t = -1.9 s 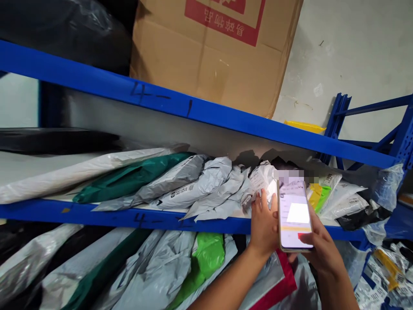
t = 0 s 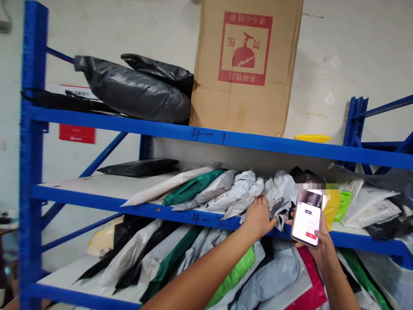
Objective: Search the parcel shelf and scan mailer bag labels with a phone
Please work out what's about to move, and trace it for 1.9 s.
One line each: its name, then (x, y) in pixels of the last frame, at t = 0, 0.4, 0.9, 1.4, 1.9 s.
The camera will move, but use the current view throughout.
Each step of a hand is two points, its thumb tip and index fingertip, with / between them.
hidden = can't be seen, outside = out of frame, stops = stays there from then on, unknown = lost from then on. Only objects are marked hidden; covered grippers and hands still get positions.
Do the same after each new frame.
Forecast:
smartphone: (307, 217) (298, 217) (280, 191) (264, 183) (260, 188)
left hand: (275, 213)/(264, 195) (269, 216)/(256, 209) (262, 198)/(256, 202) (263, 201)/(258, 194) (265, 201)/(261, 188)
right hand: (311, 229)/(312, 205) (301, 229)/(302, 206) (279, 198)/(285, 182) (270, 173)/(258, 180) (265, 177)/(252, 186)

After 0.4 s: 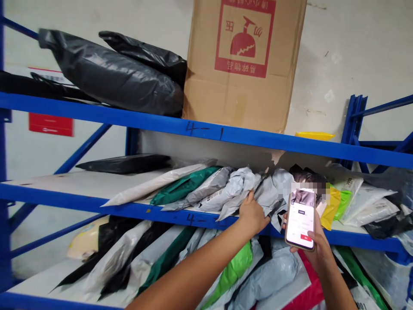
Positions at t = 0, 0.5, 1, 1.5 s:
smartphone: (301, 218) (281, 191) (265, 182) (260, 187)
left hand: (269, 217)/(256, 209) (262, 198)/(254, 201) (263, 200)/(257, 193) (264, 201)/(260, 187)
right hand: (306, 231)/(303, 206) (282, 199)/(286, 181) (270, 172)/(258, 179) (265, 176)/(251, 185)

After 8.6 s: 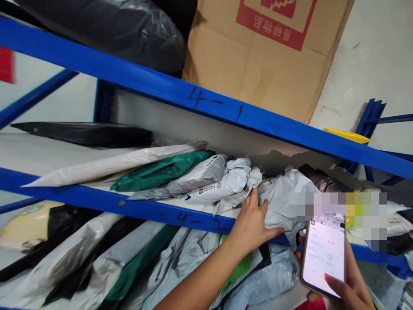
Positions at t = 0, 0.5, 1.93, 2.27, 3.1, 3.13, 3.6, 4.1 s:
smartphone: (325, 257) (333, 263) hidden (330, 261) hidden hidden hidden (321, 244)
large light gray mailer bag: (288, 198) (284, 194) (283, 188) (284, 188) (286, 186) (287, 187) (300, 193) (300, 193)
crumpled light gray mailer bag: (242, 191) (243, 192) (247, 192) (248, 191) (248, 190) (247, 191) (260, 185) (265, 194)
left hand: (282, 232)/(267, 201) (276, 233)/(267, 202) (276, 224)/(266, 196) (275, 224)/(267, 197) (275, 219)/(267, 197) (276, 218)/(267, 198) (265, 195)/(266, 195) (254, 197)/(251, 196)
right hand: (327, 268)/(332, 233) (333, 254)/(330, 241) unknown

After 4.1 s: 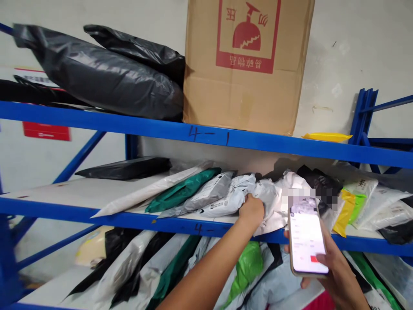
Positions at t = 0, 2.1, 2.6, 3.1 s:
smartphone: (307, 239) (253, 189) (255, 192) (271, 206)
crumpled light gray mailer bag: (265, 200) (243, 222) (236, 208) (227, 189)
left hand: (254, 204)/(254, 203) (263, 203)/(263, 190) unknown
right hand: (316, 253)/(311, 217) (261, 177)/(244, 186) (254, 190)/(253, 182) (275, 227)/(275, 189)

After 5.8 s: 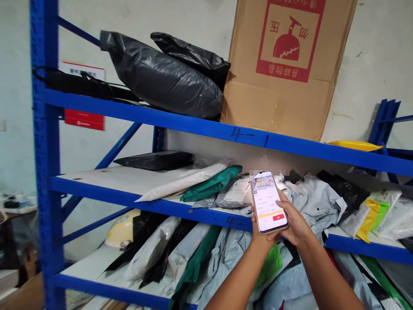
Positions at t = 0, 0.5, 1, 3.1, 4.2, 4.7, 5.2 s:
smartphone: (268, 202) (298, 225) (317, 251) (263, 218) hidden hidden outside
pale mailer bag with black logo: hidden (269, 194) (266, 196) (251, 192) (268, 200) stops
darker gray mailer bag: (234, 192) (234, 192) (243, 189) (240, 195) (247, 198) stops
dark green mailer bag: (212, 184) (212, 184) (212, 184) (212, 184) (218, 190) (220, 189) (195, 187)
right hand: (274, 203)/(270, 186) (301, 246)/(300, 208) (328, 266)/(320, 233) (260, 248)/(271, 204) unknown

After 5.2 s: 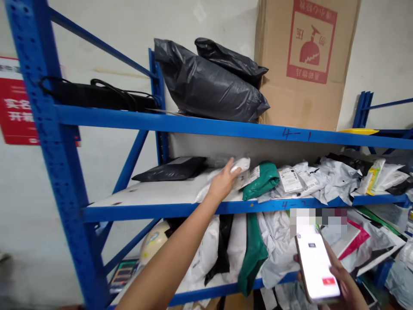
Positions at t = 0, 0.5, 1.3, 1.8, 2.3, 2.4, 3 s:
smartphone: (317, 263) (265, 185) (240, 177) (242, 176) (244, 183) (252, 189) (266, 198)
long white mailer bag: (231, 176) (225, 176) (210, 167) (211, 166) (205, 164) (210, 164) (223, 167)
left hand: (233, 176)/(239, 170) (234, 188)/(240, 184) (215, 175)/(220, 169) (217, 174)/(222, 170) (214, 173)/(214, 168) (218, 173)/(220, 168) (230, 180)/(233, 167)
right hand: (326, 261)/(317, 242) (267, 180)/(265, 177) (240, 166)/(237, 172) (242, 167)/(240, 171) (241, 198)/(249, 173) (251, 205)/(258, 178) (264, 207)/(271, 186)

